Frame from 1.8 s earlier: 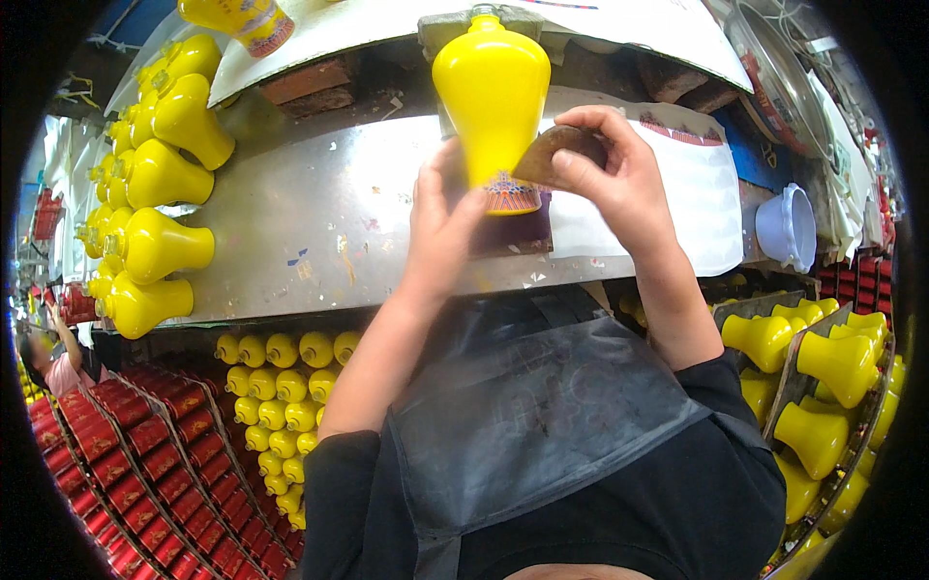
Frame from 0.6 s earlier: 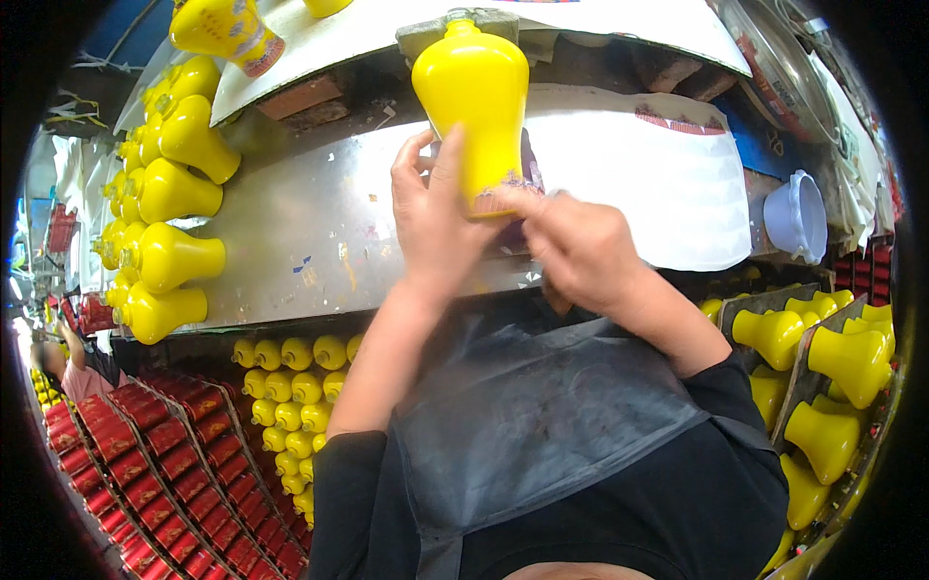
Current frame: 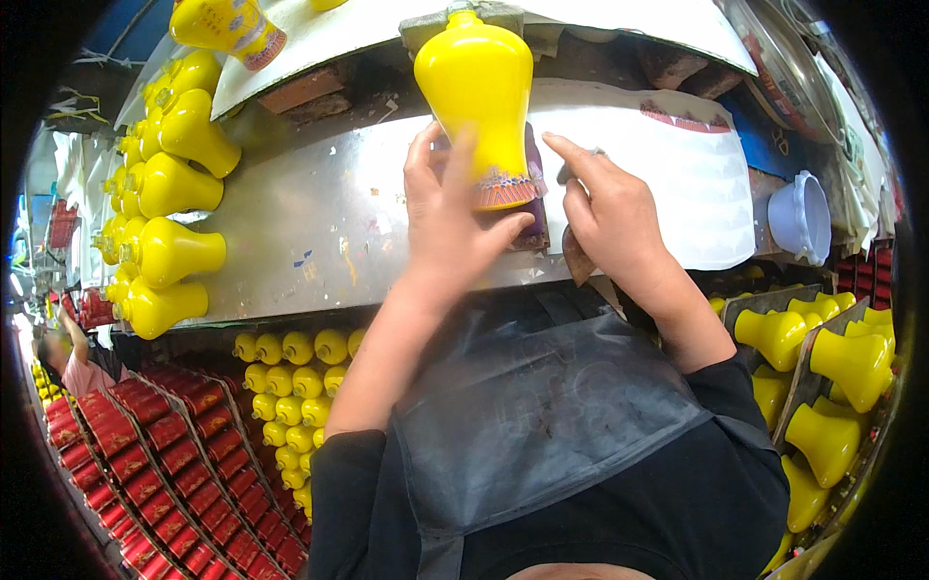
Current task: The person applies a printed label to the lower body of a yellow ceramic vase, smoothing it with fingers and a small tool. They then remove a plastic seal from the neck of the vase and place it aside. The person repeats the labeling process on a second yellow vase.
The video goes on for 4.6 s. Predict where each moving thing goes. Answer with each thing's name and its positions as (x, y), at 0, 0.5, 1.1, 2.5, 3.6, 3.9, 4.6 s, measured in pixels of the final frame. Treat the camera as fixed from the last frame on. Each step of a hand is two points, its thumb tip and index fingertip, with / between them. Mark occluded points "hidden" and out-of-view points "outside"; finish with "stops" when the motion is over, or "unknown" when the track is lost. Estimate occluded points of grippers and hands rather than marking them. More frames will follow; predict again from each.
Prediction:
brown scraper tool: (578, 252) (582, 258) (570, 241) (568, 246) (559, 248) stops
left hand: (512, 205)/(464, 119) (491, 200)/(444, 130) (499, 193)/(439, 126) (508, 206)/(450, 131) (473, 190)/(444, 139) (479, 181)/(446, 135) (478, 175)/(446, 133)
right hand: (571, 182)/(546, 134) (550, 182)/(542, 198) (540, 175)/(541, 173) (522, 172)/(509, 149) (517, 169)/(509, 146) (501, 178)/(507, 153) (505, 177)/(511, 146)

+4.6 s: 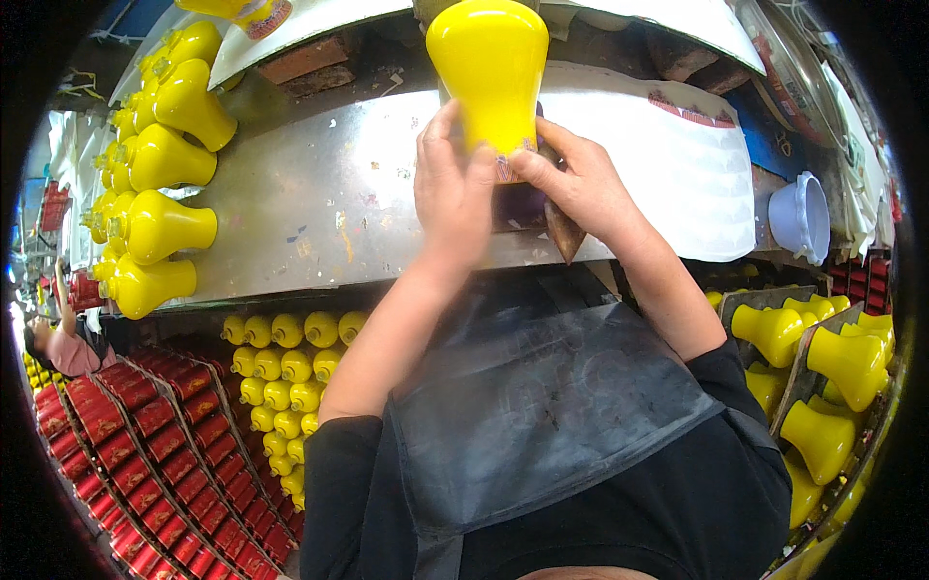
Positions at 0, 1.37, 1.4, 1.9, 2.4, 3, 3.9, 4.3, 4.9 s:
brown scraper tool: (563, 231) (565, 228) (565, 228) (564, 228) (572, 225) (565, 226) (501, 159) (552, 111) (544, 152)
left hand: (486, 149)/(454, 107) (491, 149)/(457, 110) (491, 149)/(457, 110) (493, 150)/(458, 109) (473, 147)/(451, 99) (483, 148)/(447, 101) (510, 174)/(456, 118) (507, 183)/(458, 117) (497, 181)/(465, 116)
right hand: (515, 153)/(519, 124) (519, 148)/(515, 122) (520, 148)/(515, 123) (521, 147)/(516, 122) (524, 143)/(513, 122) (525, 143)/(512, 127) (524, 146)/(501, 119) (562, 123)/(558, 89) (548, 153)/(549, 115)

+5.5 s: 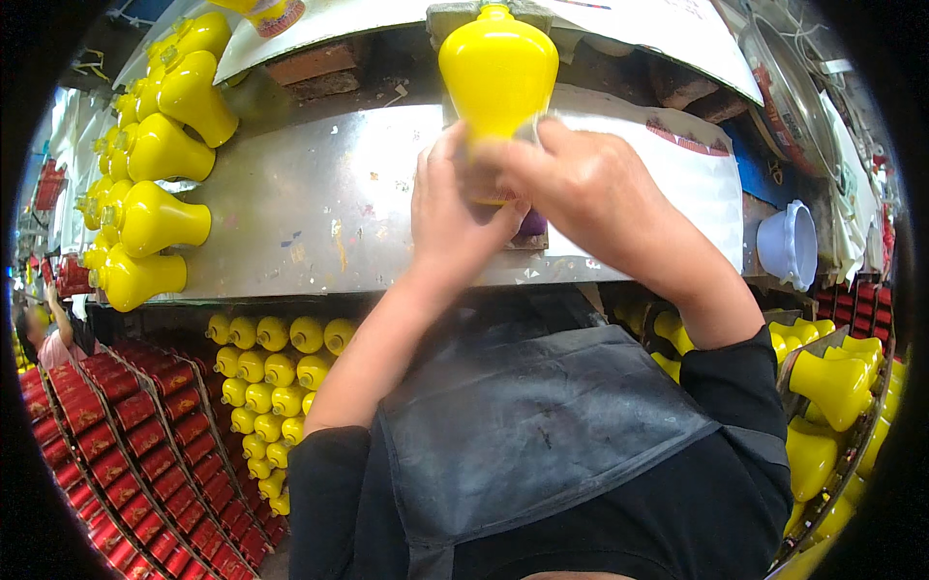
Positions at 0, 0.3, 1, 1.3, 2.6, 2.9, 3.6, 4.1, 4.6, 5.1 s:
brown scraper tool: (488, 177) (482, 175) (468, 170) (530, 135) (572, 156) (579, 161) (546, 183) (578, 242) (559, 252) (560, 139)
patterned label strip: (497, 187) (499, 186) (512, 184) (518, 183) (502, 183) (500, 183) (496, 183) (502, 181) (497, 182) (506, 187)
left hand: (518, 200)/(458, 124) (526, 204)/(469, 128) (524, 191)/(465, 128) (499, 175)/(466, 121) (508, 204)/(464, 110) (508, 206)/(453, 108) (492, 190)/(455, 119) (510, 204)/(462, 120) stops
right hand: (524, 180)/(488, 152) (510, 163)/(469, 134) (504, 154)/(469, 127) (548, 146)/(537, 108) (568, 165)/(579, 129) (572, 164)/(571, 129) (544, 186)/(542, 150) (545, 171)/(539, 171) (527, 173)/(524, 152) (562, 144)/(567, 111)

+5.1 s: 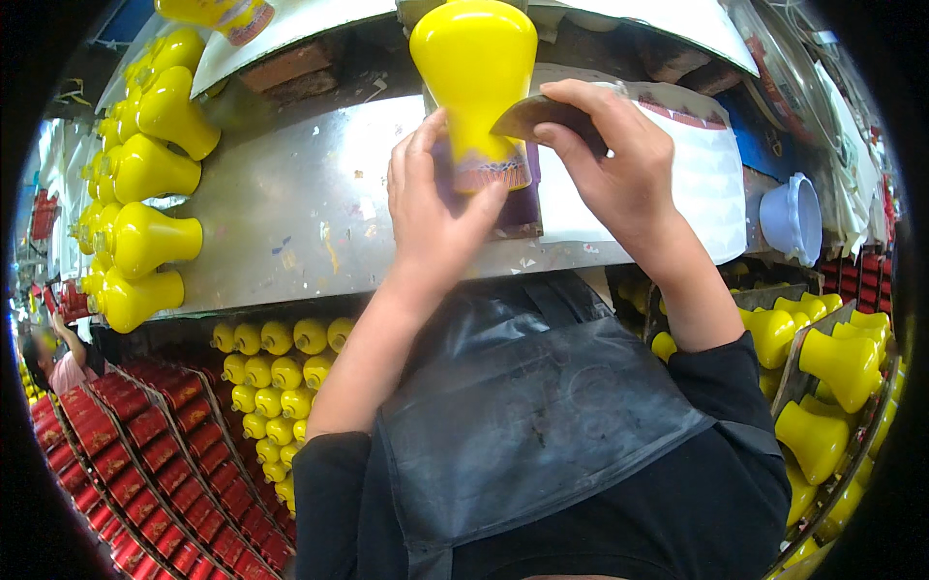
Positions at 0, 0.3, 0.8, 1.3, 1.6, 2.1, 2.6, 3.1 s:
yellow ceramic vase: (476, 90) (474, 87) (473, 85) (473, 84) (472, 83) (474, 86) (472, 85) (467, 73)
brown scraper tool: (544, 122) (524, 140) (541, 188) (541, 197) (537, 200) (543, 197) (542, 135) hidden
patterned label strip: (493, 175) (493, 175) (481, 173) (480, 170) (474, 170) (475, 172) (494, 172) (476, 174)
left hand: (493, 190)/(441, 114) (494, 185)/(441, 111) (503, 188)/(448, 92) (497, 184)/(454, 92) (487, 174)/(434, 80) (496, 173)/(431, 97) (498, 173)/(428, 93) (504, 180)/(426, 104)
right hand: (548, 127)/(550, 91) (532, 153)/(530, 119) (545, 170)/(552, 142) (545, 178)/(543, 151) (544, 181)/(544, 153) (552, 178)/(549, 146) (540, 146)/(534, 113) (498, 135)/(466, 111)

